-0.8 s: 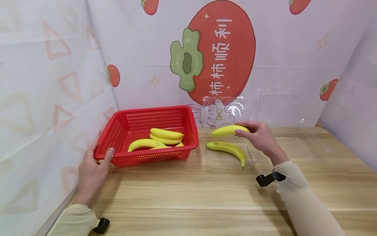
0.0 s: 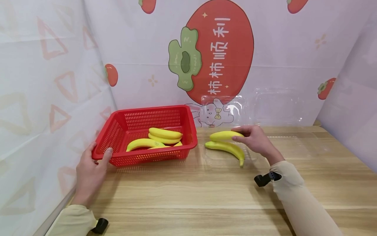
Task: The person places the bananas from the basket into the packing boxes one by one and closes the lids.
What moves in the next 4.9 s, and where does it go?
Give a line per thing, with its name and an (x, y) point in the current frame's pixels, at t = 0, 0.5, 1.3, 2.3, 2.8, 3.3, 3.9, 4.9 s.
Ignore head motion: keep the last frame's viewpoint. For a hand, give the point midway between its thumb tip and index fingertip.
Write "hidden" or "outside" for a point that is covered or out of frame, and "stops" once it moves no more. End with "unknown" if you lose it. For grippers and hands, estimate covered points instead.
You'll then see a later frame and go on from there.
right hand: (232, 135) (232, 139) (233, 138) (235, 131) (234, 131) (234, 130) (231, 128) (221, 124)

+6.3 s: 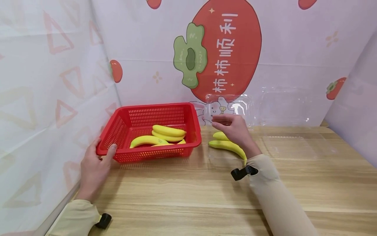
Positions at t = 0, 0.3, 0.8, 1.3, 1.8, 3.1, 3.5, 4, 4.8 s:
right hand: (212, 121) (205, 120) (194, 119) (182, 118) (173, 121) (172, 127) (171, 128) (169, 134) (169, 141)

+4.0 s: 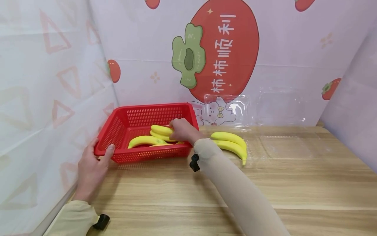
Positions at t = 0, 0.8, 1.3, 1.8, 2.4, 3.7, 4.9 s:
pair of yellow bananas: (166, 133) (165, 135) (165, 133) (164, 123) (172, 122) (176, 125) (183, 121)
right hand: (168, 134) (167, 141) (163, 134) (162, 121) (174, 119) (180, 122) (189, 119)

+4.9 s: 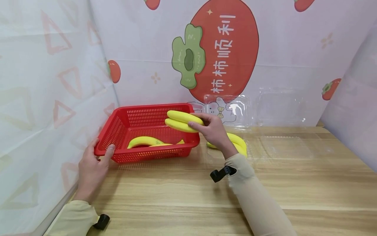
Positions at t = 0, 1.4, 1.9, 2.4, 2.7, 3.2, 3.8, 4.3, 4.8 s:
pair of yellow bananas: (183, 121) (199, 120) (204, 119) (211, 120) (217, 119) (225, 123) (229, 128) (228, 135) (226, 145)
right hand: (189, 119) (205, 117) (211, 116) (216, 117) (223, 117) (231, 121) (236, 126) (234, 132) (231, 143)

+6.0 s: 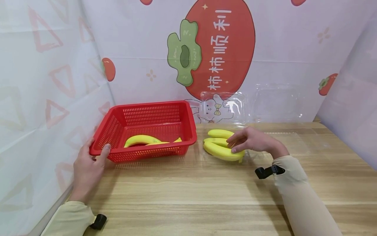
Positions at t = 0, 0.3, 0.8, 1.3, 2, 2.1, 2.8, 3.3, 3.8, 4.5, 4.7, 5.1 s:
left hand: (98, 140) (98, 140) (98, 142) (98, 141) (127, 123) (139, 118) (194, 82) (209, 87) (212, 92) (213, 86) (214, 84) (211, 91)
right hand: (230, 148) (230, 142) (240, 130) (253, 121) (259, 107) (260, 104) (254, 89) (249, 92) (249, 99) (249, 96) (252, 92) (255, 93)

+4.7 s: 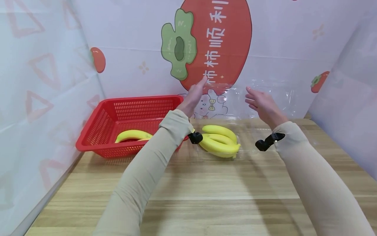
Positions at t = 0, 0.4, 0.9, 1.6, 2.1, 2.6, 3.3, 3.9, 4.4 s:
clear plastic clamshell box: (219, 123) (220, 124) (221, 127) (224, 136) (224, 140) stops
left hand: (210, 79) (206, 86) (210, 98) (212, 137) (213, 162) (208, 154) (202, 143) (203, 148) (202, 152)
right hand: (248, 88) (251, 89) (256, 103) (260, 134) (255, 151) (254, 150) (255, 146) (251, 151) (251, 153)

